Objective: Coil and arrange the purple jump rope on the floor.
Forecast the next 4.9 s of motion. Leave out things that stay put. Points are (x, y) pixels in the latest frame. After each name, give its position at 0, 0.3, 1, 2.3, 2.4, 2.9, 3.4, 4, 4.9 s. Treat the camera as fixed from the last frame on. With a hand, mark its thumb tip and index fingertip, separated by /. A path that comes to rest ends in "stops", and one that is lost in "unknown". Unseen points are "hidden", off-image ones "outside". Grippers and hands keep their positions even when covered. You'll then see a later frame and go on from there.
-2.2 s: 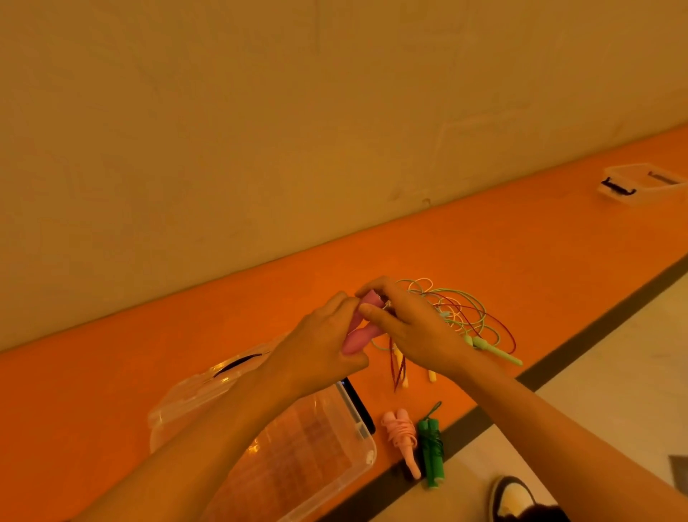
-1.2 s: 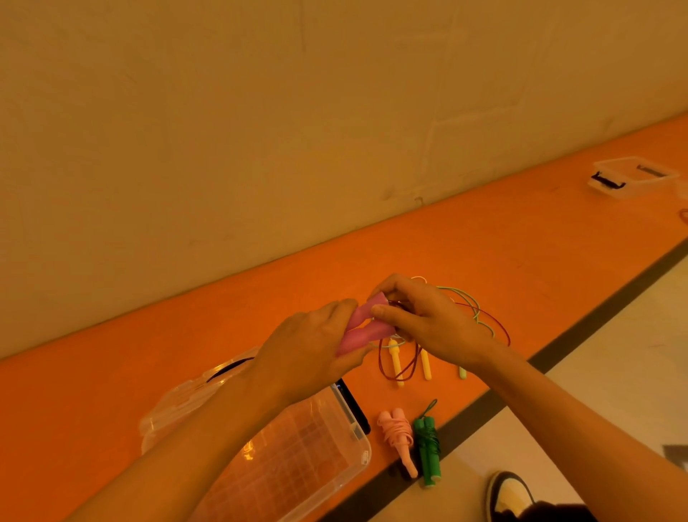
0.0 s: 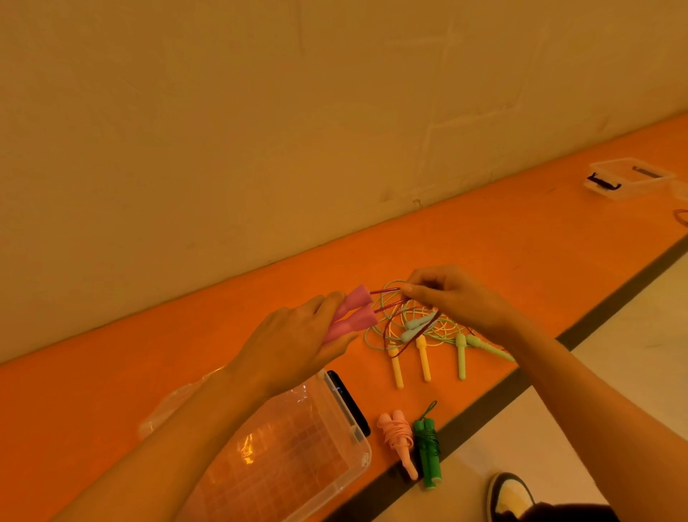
purple jump rope: (355, 314) (352, 325) (315, 288) (312, 285) (305, 284) (334, 312) (386, 357) (396, 384) (363, 343)
left hand: (356, 332)/(347, 290) (361, 352)/(351, 302) (321, 319)/(316, 283) (328, 295)/(309, 290) (322, 293)/(303, 286) (347, 319)/(326, 317) (399, 384)/(384, 334) (401, 400)/(411, 336) (370, 363)/(376, 309)
right hand: (403, 283)/(398, 298) (434, 284)/(433, 291) (443, 284)/(436, 299) (386, 346)/(391, 353) (399, 336)/(402, 342) (440, 295)/(438, 295) (431, 276)/(435, 276) (406, 307)/(405, 308) (419, 304)/(410, 308)

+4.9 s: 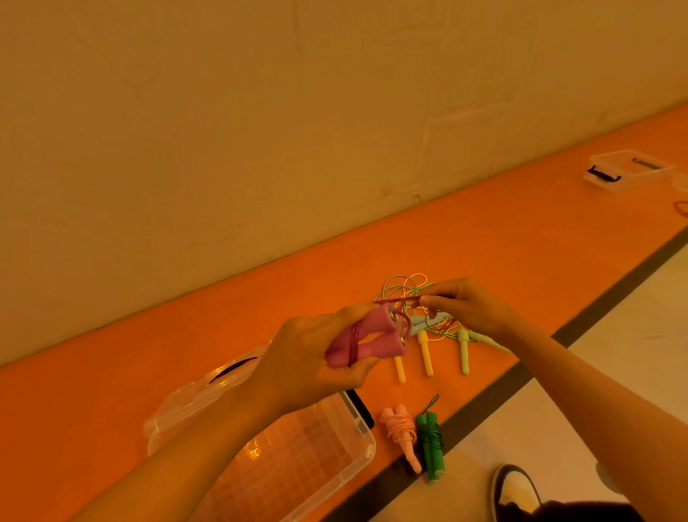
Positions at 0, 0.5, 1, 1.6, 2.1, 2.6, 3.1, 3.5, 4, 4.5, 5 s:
purple jump rope: (365, 337) (330, 294) (298, 290) (347, 318) (398, 356) (409, 387) (360, 341) (389, 354) (329, 290) (290, 282) (322, 321)
left hand: (373, 356)/(378, 303) (343, 303)/(334, 278) (308, 290)/(293, 269) (350, 331)/(340, 288) (411, 366)/(385, 345) (418, 402)/(422, 355) (372, 347)/(374, 302) (400, 361)/(403, 316) (332, 290)/(330, 265) (294, 272)/(290, 265) (320, 302)/(319, 298)
right hand: (421, 298)/(412, 302) (410, 321)/(399, 323) (369, 358)/(365, 356) (385, 299)/(382, 300) (389, 287)/(390, 290) (401, 320)/(411, 320) (457, 274)/(452, 281) (433, 280)/(432, 285) (414, 311)/(406, 317) (356, 382)/(359, 383) (372, 330)/(372, 329)

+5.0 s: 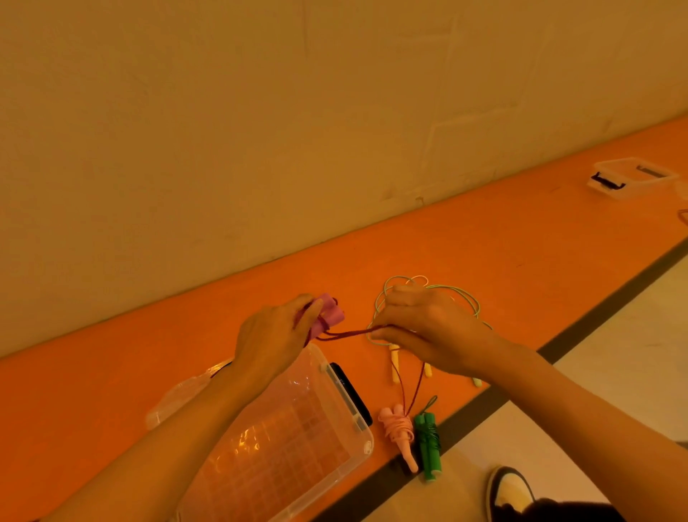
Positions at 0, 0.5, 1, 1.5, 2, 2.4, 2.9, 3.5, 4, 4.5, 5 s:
purple jump rope: (324, 317) (387, 366) (403, 365) (400, 382) (364, 349) (392, 381) (380, 364) (292, 276) (310, 313) (382, 354) (399, 366)
left hand: (322, 299)/(321, 295) (407, 379)/(390, 336) (418, 387)/(409, 309) (409, 404)/(415, 345) (375, 371)/(378, 314) (401, 405)/(406, 349) (391, 385)/(392, 334) (303, 273)/(293, 267) (328, 311)/(312, 303) (402, 365)/(388, 327) (414, 383)/(393, 296)
right hand: (373, 327)/(373, 326) (376, 300)/(380, 298) (400, 293)/(399, 297) (392, 308)/(399, 319) (452, 286)/(450, 296) (441, 267)/(444, 275) (427, 317)/(429, 326) (374, 363)/(383, 382) (367, 343)/(368, 340) (394, 272)/(391, 276) (398, 281)/(402, 293)

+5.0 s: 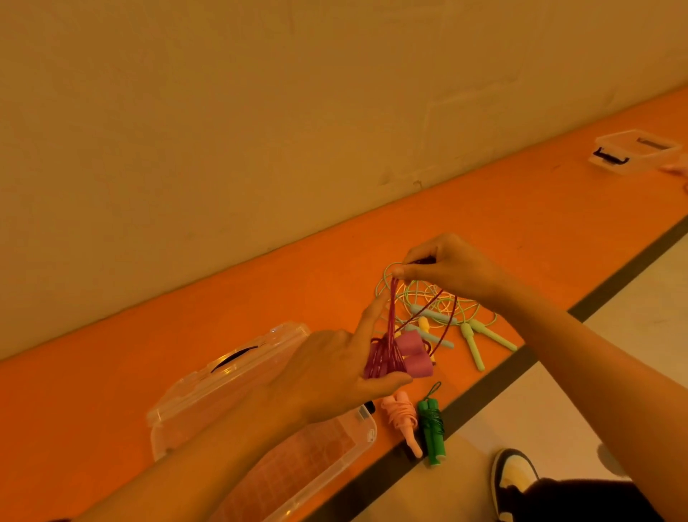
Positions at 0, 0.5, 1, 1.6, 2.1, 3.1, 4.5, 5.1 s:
purple jump rope: (397, 356) (414, 378) (374, 352) (410, 391) (356, 306) (255, 269) (367, 318) (398, 363)
left hand: (413, 374)/(388, 284) (420, 395)/(434, 338) (384, 368)/(396, 315) (414, 415)/(434, 354) (367, 318)/(364, 269) (271, 261)/(254, 252) (368, 317)/(367, 262) (402, 371)/(416, 313)
right hand: (393, 268)/(399, 280) (373, 290)/(381, 301) (445, 278)/(442, 291) (415, 289)/(409, 293) (393, 329)/(393, 341) (368, 339)/(372, 337) (438, 252)/(445, 255) (460, 224)/(457, 227)

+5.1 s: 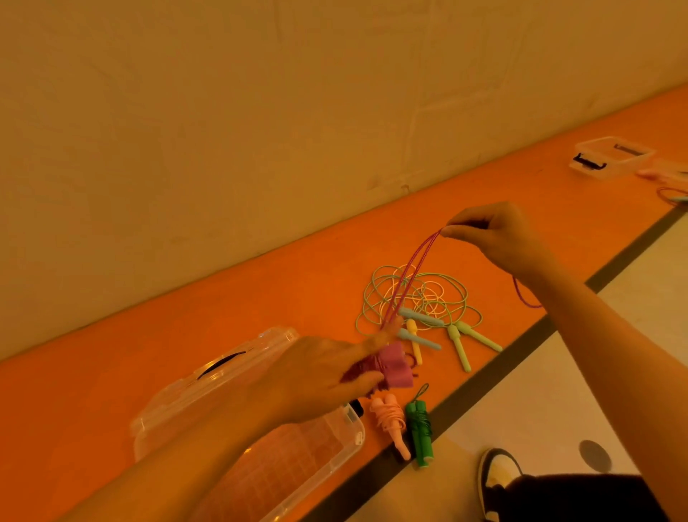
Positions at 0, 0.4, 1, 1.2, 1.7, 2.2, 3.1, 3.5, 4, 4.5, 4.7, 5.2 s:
purple jump rope: (383, 366) (409, 405) (361, 381) (336, 329) (269, 278) (316, 324) (357, 344) (385, 370) (365, 356) (354, 351) (347, 345) (332, 325)
left hand: (385, 374)/(398, 316) (408, 420)/(430, 370) (362, 400)/(366, 343) (343, 346)/(340, 307) (280, 277)/(270, 268) (324, 320)/(316, 302) (363, 342)/(373, 286) (391, 375)/(414, 314) (377, 373)/(378, 321) (366, 369)/(366, 318) (362, 365)/(359, 313) (347, 342)/(339, 303)
right hand: (442, 228)/(440, 231) (392, 269)/(391, 269) (420, 301)/(415, 304) (409, 324)/(404, 330) (348, 419)/(358, 423) (356, 338)/(360, 337) (422, 279)/(410, 282) (425, 264)/(417, 264) (404, 289)/(406, 301) (417, 302)/(411, 312) (423, 304)/(413, 312) (402, 314)/(401, 323)

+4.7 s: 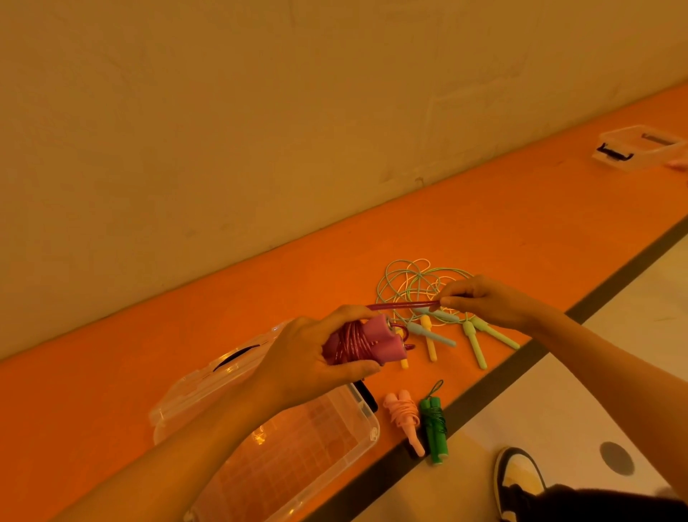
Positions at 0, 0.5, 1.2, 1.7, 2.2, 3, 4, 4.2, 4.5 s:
purple jump rope: (364, 341) (349, 321) (325, 314) (393, 358) (397, 365) (368, 340) (362, 331) stops
left hand: (383, 364)/(378, 309) (366, 339)/(359, 299) (339, 320)/(328, 299) (413, 376)/(397, 332) (409, 382)/(414, 316) (377, 351)/(381, 297) (369, 346)/(368, 291) stops
right hand: (442, 301)/(431, 308) (420, 311)/(419, 320) (381, 394)/(379, 380) (388, 308)/(390, 306) (393, 320)/(397, 323) (420, 287)/(406, 276) (394, 308)/(389, 315) (392, 309)/(388, 325) (388, 313)/(392, 325)

